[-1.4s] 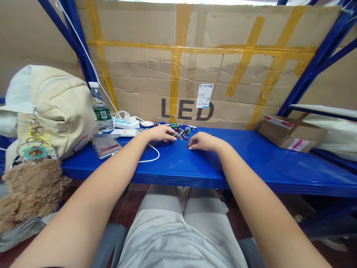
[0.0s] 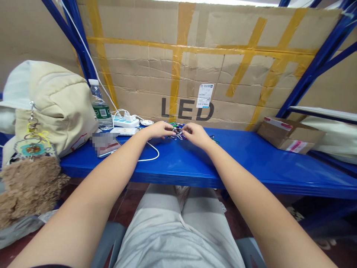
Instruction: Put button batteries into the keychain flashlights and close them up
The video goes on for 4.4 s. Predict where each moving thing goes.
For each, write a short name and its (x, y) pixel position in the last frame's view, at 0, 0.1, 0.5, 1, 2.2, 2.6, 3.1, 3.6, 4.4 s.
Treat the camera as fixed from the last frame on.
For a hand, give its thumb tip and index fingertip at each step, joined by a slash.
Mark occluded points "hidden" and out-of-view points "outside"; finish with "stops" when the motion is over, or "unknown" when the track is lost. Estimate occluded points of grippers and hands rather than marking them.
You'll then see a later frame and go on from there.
green keychain flashlight bunch: (176, 127) (175, 127) (174, 126) (171, 125) (173, 126) (174, 126) (182, 131) (185, 130) (187, 132)
left hand: (176, 135)/(173, 137) (174, 133)/(172, 134) (172, 129)/(167, 132) (169, 128)/(164, 131) (176, 134)/(171, 137) (177, 136)/(174, 138) (183, 137)/(181, 141) (186, 133)/(184, 136) (183, 135)/(184, 135)
right hand: (184, 132)/(181, 132) (182, 136)/(178, 135) (173, 137)/(171, 136) (171, 134)/(171, 134) (204, 124)/(203, 125) (217, 152)/(219, 155) (187, 132)/(186, 133) (188, 129)/(188, 132) (186, 135)/(189, 136)

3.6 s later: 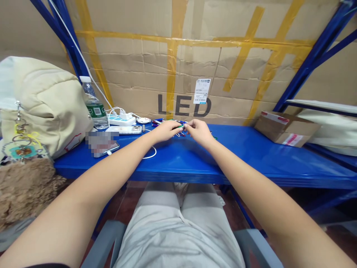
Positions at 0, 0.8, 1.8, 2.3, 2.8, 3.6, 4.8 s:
right hand: (185, 126)/(185, 129) (183, 131)/(186, 133) (189, 120)/(189, 132) (207, 137)/(212, 141) (184, 134)/(188, 136) (183, 132)/(184, 134) (186, 131)/(189, 138)

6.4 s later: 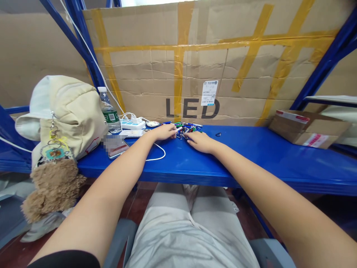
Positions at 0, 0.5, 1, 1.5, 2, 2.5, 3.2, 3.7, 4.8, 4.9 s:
left hand: (177, 131)/(175, 134) (184, 130)/(180, 134) (183, 129)/(181, 132) (186, 134)/(184, 137) (190, 139)/(188, 142) (178, 133)/(176, 135) (184, 141)/(186, 138) (185, 134)/(185, 131) (178, 135)/(182, 133) (176, 134)/(180, 135)
right hand: (188, 140)/(183, 137) (189, 139)/(188, 137) (189, 139)/(186, 137) (226, 117)/(222, 115) (219, 121)/(216, 121) (186, 144)/(184, 143) (189, 134)/(188, 134) (192, 129)/(189, 127) (191, 134)/(190, 134) (192, 137)/(192, 137)

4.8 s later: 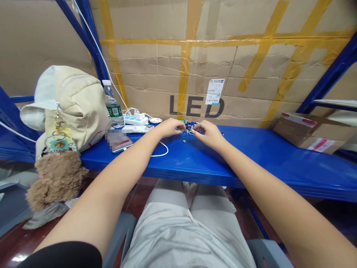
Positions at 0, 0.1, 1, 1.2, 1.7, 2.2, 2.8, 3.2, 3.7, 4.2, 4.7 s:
left hand: (181, 132)/(185, 131) (180, 132)/(183, 133) (188, 134)/(190, 132) (188, 134)/(190, 133) (188, 130)/(192, 129) (186, 130)/(189, 127) (186, 132)/(190, 130) (186, 132)/(189, 131) (185, 135)/(188, 133) (189, 131)/(192, 129) (184, 128)/(186, 125)
right hand: (194, 132)/(194, 132) (196, 135)/(195, 136) (194, 130)/(194, 130) (195, 131)/(193, 130) (198, 128)/(197, 127) (190, 141)/(186, 138) (189, 141)/(188, 143) (192, 141)/(192, 143) (194, 134)/(193, 134) (193, 131)/(193, 125) (184, 141)/(184, 141)

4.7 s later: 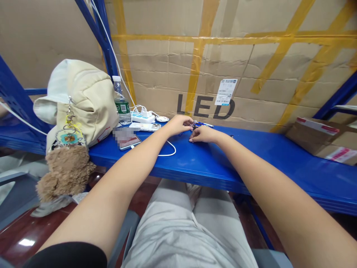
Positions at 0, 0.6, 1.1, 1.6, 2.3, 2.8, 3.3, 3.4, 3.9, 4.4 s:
silver and purple keychain flashlight bunch: (195, 126) (195, 126) (196, 130) stops
left hand: (192, 128)/(194, 125) (192, 130)/(194, 127) (190, 134)/(193, 132) (192, 135)/(196, 134) (190, 134)/(193, 133) (190, 135)/(192, 133) (198, 131)/(200, 130) (197, 131)/(200, 128) (193, 131)/(195, 127) (194, 134)/(196, 133)
right hand: (192, 141)/(191, 142) (192, 142)/(194, 142) (196, 132)/(201, 136) (196, 131)/(200, 132) (195, 143)/(194, 141) (198, 130)/(196, 129) (202, 123)/(197, 123) (202, 125)/(196, 123) (227, 141)/(231, 143) (237, 160)/(238, 160)

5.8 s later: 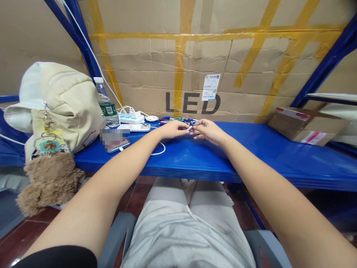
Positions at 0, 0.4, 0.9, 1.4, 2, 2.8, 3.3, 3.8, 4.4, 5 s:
right hand: (192, 128)/(195, 126) (192, 127)/(194, 127) (192, 132)/(194, 131) (194, 130)/(191, 131) (195, 128)/(195, 131) (196, 129)/(194, 131) (193, 127)/(194, 134) (191, 129)/(192, 135) (194, 131)/(193, 132) (192, 127)/(194, 135)

